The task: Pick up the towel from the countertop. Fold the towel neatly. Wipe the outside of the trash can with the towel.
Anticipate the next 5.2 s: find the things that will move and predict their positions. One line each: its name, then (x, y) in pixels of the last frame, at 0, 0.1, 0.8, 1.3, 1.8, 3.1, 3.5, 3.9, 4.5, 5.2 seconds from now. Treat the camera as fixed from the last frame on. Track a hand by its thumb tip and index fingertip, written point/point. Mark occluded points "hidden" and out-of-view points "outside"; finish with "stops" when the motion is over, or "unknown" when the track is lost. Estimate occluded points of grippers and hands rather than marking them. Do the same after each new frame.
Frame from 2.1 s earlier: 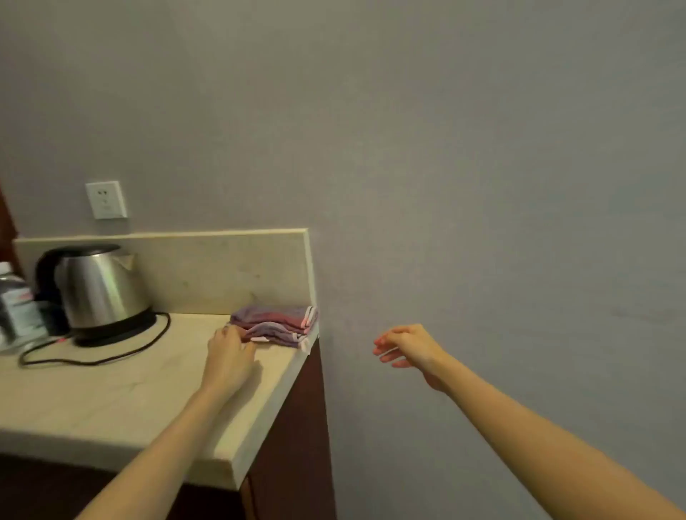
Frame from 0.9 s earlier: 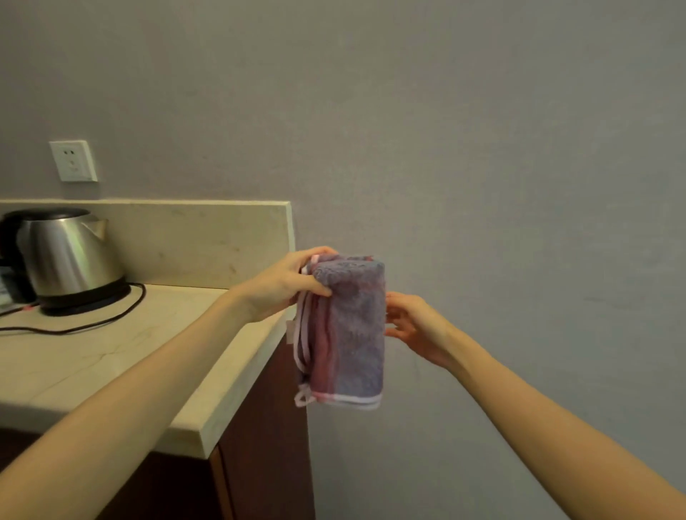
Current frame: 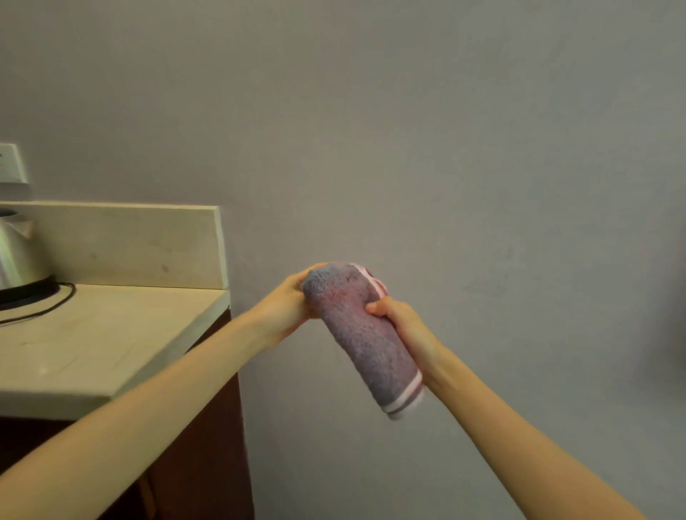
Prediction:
purple towel with pink trim: (364, 336) (373, 340) (378, 372) (387, 448) outside outside outside outside outside outside
left hand: (339, 295)/(351, 272) (333, 297)/(351, 291) (361, 326)/(362, 316) (370, 416)/(366, 408) (365, 507)/(367, 506) outside outside outside outside outside
right hand: (362, 311)/(353, 317) (371, 315)/(366, 324) (375, 339)/(367, 338) (383, 424)/(382, 424) (376, 506)/(379, 507) outside outside outside outside outside

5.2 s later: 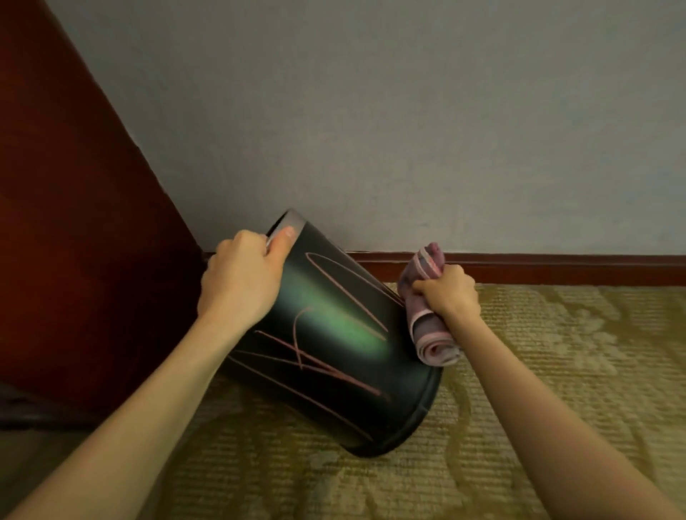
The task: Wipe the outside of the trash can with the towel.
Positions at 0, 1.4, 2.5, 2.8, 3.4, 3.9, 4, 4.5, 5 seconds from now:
purple towel with pink trim: (427, 307) (411, 304) (413, 300) (392, 295) (378, 311) (402, 291) (402, 294) (344, 328) (384, 278)
black trash can with silver rim: (324, 335) (323, 336) (322, 346) (319, 340) (323, 341) (328, 353) (327, 354) (322, 347) (321, 357)
left hand: (288, 220)/(270, 270) (291, 213)/(271, 263) (297, 236)/(285, 283) (288, 221)/(268, 268) (299, 223)/(280, 268) (301, 247)/(284, 297) (301, 246)/(284, 295) (299, 228)/(279, 265) (301, 251)/(285, 307)
right hand: (414, 282)/(432, 279) (404, 271)/(422, 273) (396, 271)/(419, 272) (385, 263)/(407, 263) (372, 285)/(401, 277) (388, 264)/(411, 264) (394, 264)/(412, 266) (332, 314)/(366, 304) (368, 248)/(387, 248)

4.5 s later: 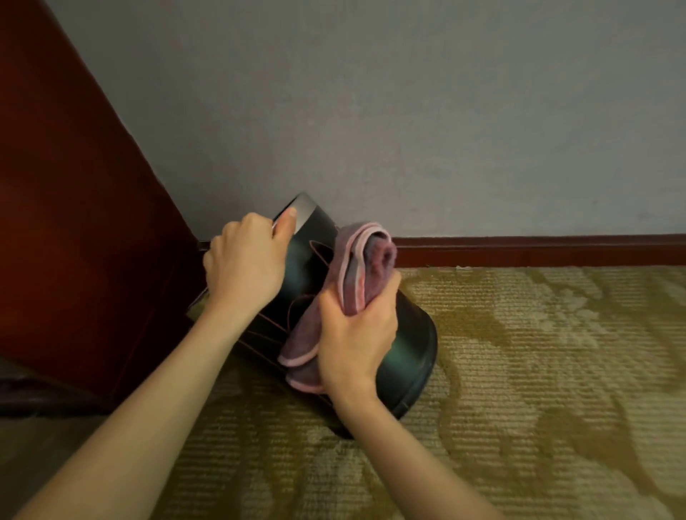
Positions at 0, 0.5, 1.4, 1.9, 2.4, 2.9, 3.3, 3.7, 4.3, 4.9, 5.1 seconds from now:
purple towel with pink trim: (337, 297) (375, 258) (299, 286) (351, 241) (371, 238) (321, 257) (348, 229) (349, 223) (319, 266) (329, 217) (336, 229)
black trash can with silver rim: (316, 318) (315, 322) (309, 311) (306, 315) (313, 316) (319, 315) (311, 320) (310, 321) (312, 322) (302, 322) (305, 322)
left hand: (292, 205)/(274, 243) (294, 224)/(280, 277) (259, 204)/(244, 235) (276, 214)/(273, 260) (298, 211)/(290, 257) (294, 196)/(280, 238) (302, 224)/(309, 262) (296, 224)/(285, 273) (271, 216)/(276, 260) (279, 231)/(281, 276) (263, 229)/(264, 275)
right hand: (325, 285)/(356, 272) (359, 229)/(378, 230) (282, 273)/(313, 259) (331, 209)/(351, 212) (359, 213)/(376, 216) (312, 235)/(349, 241) (336, 197)/(355, 199) (328, 204)/(349, 195) (305, 250)/(341, 238) (306, 197)/(324, 194) (312, 209)/(331, 208)

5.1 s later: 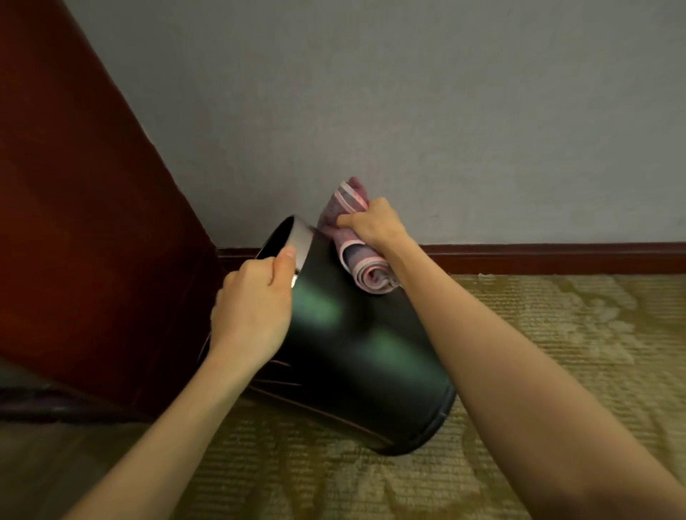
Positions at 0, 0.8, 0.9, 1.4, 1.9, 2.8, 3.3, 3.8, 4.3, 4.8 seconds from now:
purple towel with pink trim: (357, 238) (443, 305) (430, 288) (445, 301) (505, 372) (557, 423) (539, 440) (522, 401) (441, 349) (437, 305)
black trash can with silver rim: (330, 339) (352, 351) (357, 350) (362, 346) (385, 353) (461, 406) (450, 404) (388, 376) (327, 329) (323, 315)
left hand: (288, 244)/(289, 290) (340, 242)/(330, 277) (361, 242)/(345, 267) (380, 239)/(361, 268) (426, 242)/(407, 286) (500, 429)/(468, 421) (423, 442)/(396, 443) (391, 325)/(364, 349) (285, 243)/(282, 280) (279, 231)/(272, 254)
right hand: (333, 219)/(351, 217) (431, 276)/(450, 274) (426, 255)/(443, 254) (440, 278)/(458, 266) (502, 346)/(516, 340) (563, 391)/(577, 381) (548, 406)/(558, 403) (523, 372)/(528, 367) (446, 327)/(467, 302) (438, 283)/(454, 282)

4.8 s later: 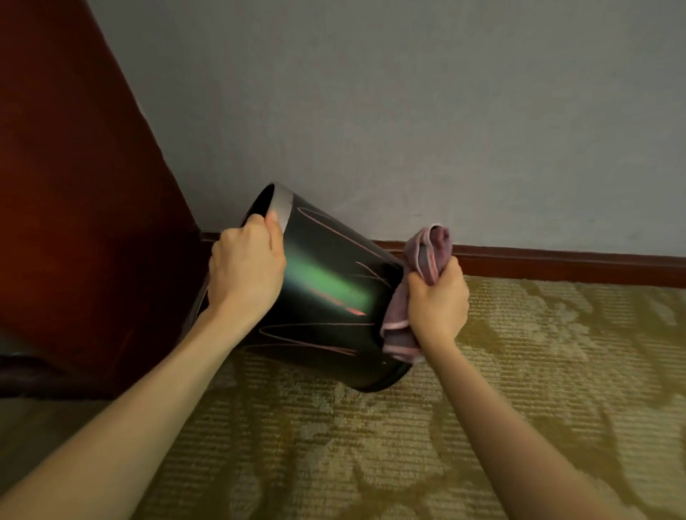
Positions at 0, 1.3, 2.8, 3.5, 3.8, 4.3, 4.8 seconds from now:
purple towel with pink trim: (414, 292) (389, 257) (356, 230) (351, 286) (372, 245) (364, 225) (356, 278)
black trash can with silver rim: (307, 292) (308, 295) (301, 296) (312, 289) (323, 289) (318, 290) (323, 286)
left hand: (270, 207)/(261, 230) (255, 221)/(256, 261) (246, 221)/(251, 256) (268, 206)/(273, 240) (302, 208)/(302, 242) (293, 210)/(293, 251) (304, 205)/(306, 239)
right hand: (416, 271)/(431, 271) (376, 235)/(398, 232) (338, 209)/(362, 206) (344, 271)/(370, 270) (371, 216)/(390, 218) (358, 198)/(376, 201) (350, 261)/(378, 258)

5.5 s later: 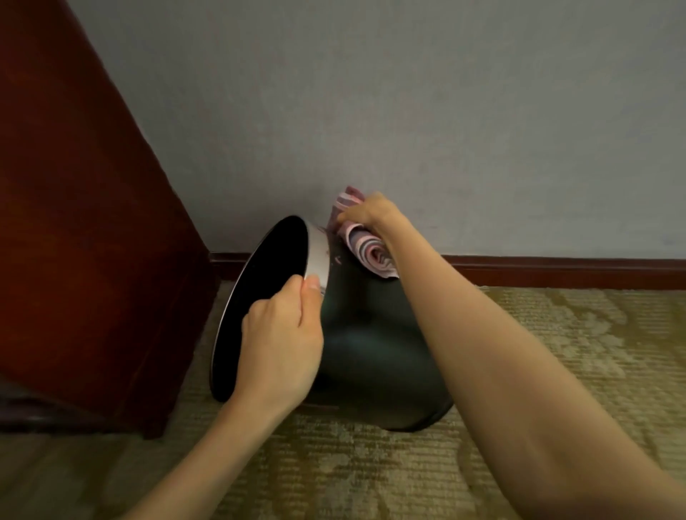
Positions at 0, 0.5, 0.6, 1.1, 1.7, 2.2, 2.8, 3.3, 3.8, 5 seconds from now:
purple towel with pink trim: (361, 234) (387, 253) (380, 262) (369, 278) (361, 225) (440, 286) (488, 377) (586, 415) (559, 430) (533, 440)
black trash can with silver rim: (330, 330) (341, 340) (345, 335) (345, 337) (336, 324) (346, 324) (390, 351) (456, 385) (459, 387) (402, 367)
left hand: (314, 274)/(316, 317) (337, 284)/(333, 324) (331, 271)/(331, 311) (331, 264)/(331, 304) (318, 257)/(311, 303) (306, 235)/(303, 280) (420, 259)/(399, 291) (566, 387)/(531, 397) (442, 426)/(413, 382) (502, 362)/(447, 379)
right hand: (326, 222)/(353, 214) (375, 224)/(393, 225) (372, 233)/(394, 234) (348, 250)/(373, 242) (335, 213)/(353, 202) (420, 272)/(441, 265) (494, 352)/(514, 353) (586, 389)/(590, 383) (561, 395)/(567, 394) (534, 406)/(541, 402)

